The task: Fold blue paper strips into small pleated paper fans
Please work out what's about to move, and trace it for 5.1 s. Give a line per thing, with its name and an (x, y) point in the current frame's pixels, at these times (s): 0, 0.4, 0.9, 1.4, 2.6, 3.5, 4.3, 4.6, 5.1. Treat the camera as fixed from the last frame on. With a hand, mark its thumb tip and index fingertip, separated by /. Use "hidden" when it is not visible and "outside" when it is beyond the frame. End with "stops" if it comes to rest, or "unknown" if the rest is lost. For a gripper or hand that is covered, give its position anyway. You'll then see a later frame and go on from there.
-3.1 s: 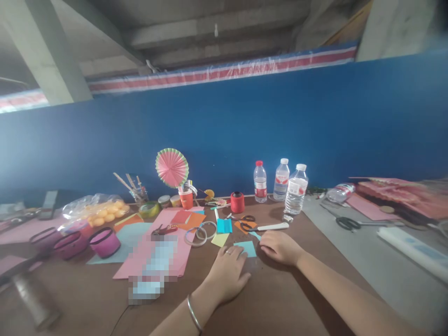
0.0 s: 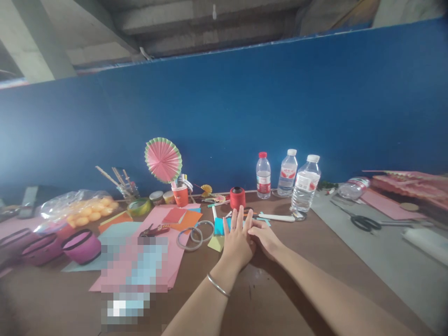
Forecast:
right hand: (250, 234)/(246, 230) (250, 234)/(249, 232) (249, 233)/(250, 232) (247, 232)/(248, 233) (248, 232)/(249, 233) (248, 225)/(248, 232) (250, 223)/(246, 223) (256, 220)/(252, 227) (255, 222)/(250, 230)

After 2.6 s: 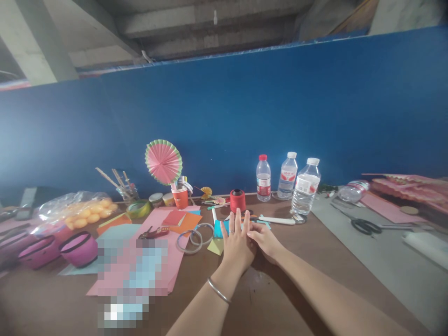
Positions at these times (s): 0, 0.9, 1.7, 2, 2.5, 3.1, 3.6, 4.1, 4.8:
white tape roll: (189, 242) (189, 242) (189, 242) (189, 242) (191, 239) (193, 235) (192, 209) (237, 218) (237, 226)
left hand: (248, 239)/(247, 212) (247, 241)/(244, 212) (240, 230)/(236, 211) (239, 232)/(239, 219) (206, 232)/(212, 234) (201, 235)/(204, 237) (196, 214)/(196, 213) (235, 222)/(236, 215) (243, 237)/(245, 218)
right hand: (248, 235)/(250, 236) (248, 228)/(248, 235) (251, 226)/(247, 226) (256, 223)/(253, 230) (255, 225)/(250, 233) (253, 227)/(249, 236) (253, 229)/(249, 235) (251, 231)/(246, 223) (250, 232)/(244, 230)

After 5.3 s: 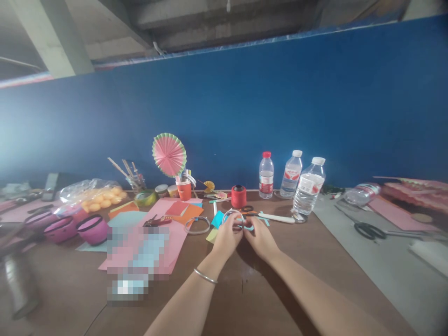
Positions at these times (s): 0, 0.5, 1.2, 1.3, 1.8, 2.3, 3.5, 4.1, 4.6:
white tape roll: (233, 221) (231, 220) (233, 219) (236, 219) (244, 221) (236, 212) hidden (239, 220) (227, 211)
left hand: (241, 232)/(242, 215) (240, 228)/(240, 215) (241, 226)/(242, 215) (241, 226)/(243, 215) (242, 229)/(245, 234) (236, 218)/(238, 226) unknown
right hand: (247, 229)/(245, 227) (248, 230)/(242, 223) (247, 229)/(245, 226) (247, 229)/(246, 227) (253, 219)/(256, 222) (272, 207)/(273, 207) (251, 223)/(257, 216) (247, 224)/(243, 226) (258, 219)/(256, 218)

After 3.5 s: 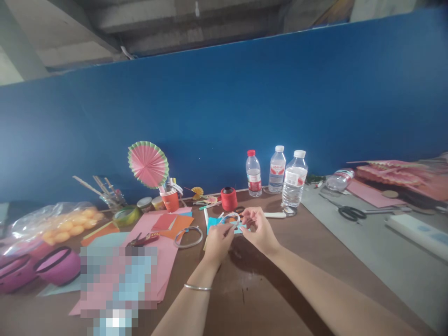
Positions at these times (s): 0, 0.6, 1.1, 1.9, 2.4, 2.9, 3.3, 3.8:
white tape roll: hidden (232, 226) (218, 218) (207, 225) stops
piece of white tape: hidden hidden (248, 218) (219, 218) stops
right hand: (244, 227)/(249, 219) (240, 229)/(237, 231) (251, 221)/(248, 221) (260, 221)/(258, 198) (262, 220)/(259, 198) (263, 219)/(258, 195) (264, 222)/(256, 198) (263, 216)/(259, 194)

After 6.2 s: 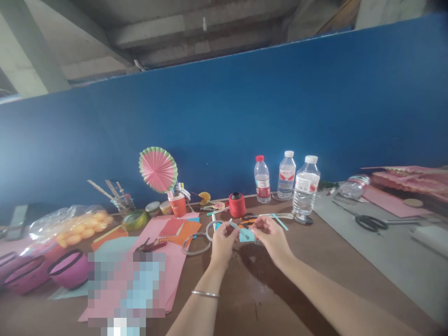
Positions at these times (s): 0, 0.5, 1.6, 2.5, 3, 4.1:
left hand: (239, 229)/(238, 228) (243, 234)/(245, 232) (234, 225)/(232, 227) (246, 233)/(248, 234) stops
right hand: (253, 228)/(257, 224) (246, 238)/(250, 235) (251, 236)/(252, 240) (252, 232)/(259, 231) stops

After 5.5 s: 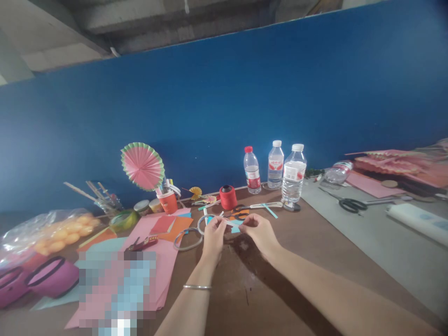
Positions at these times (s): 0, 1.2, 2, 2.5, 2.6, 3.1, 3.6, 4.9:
piece of white tape: (221, 215) (221, 215) hidden hidden hidden hidden hidden (226, 223)
left hand: (226, 220)/(227, 223) (229, 223)/(223, 223) (223, 217)/(224, 215) (232, 223)/(229, 218) (232, 223)/(229, 218) (230, 221)/(226, 219) (231, 221)/(226, 219) (235, 223)/(229, 220)

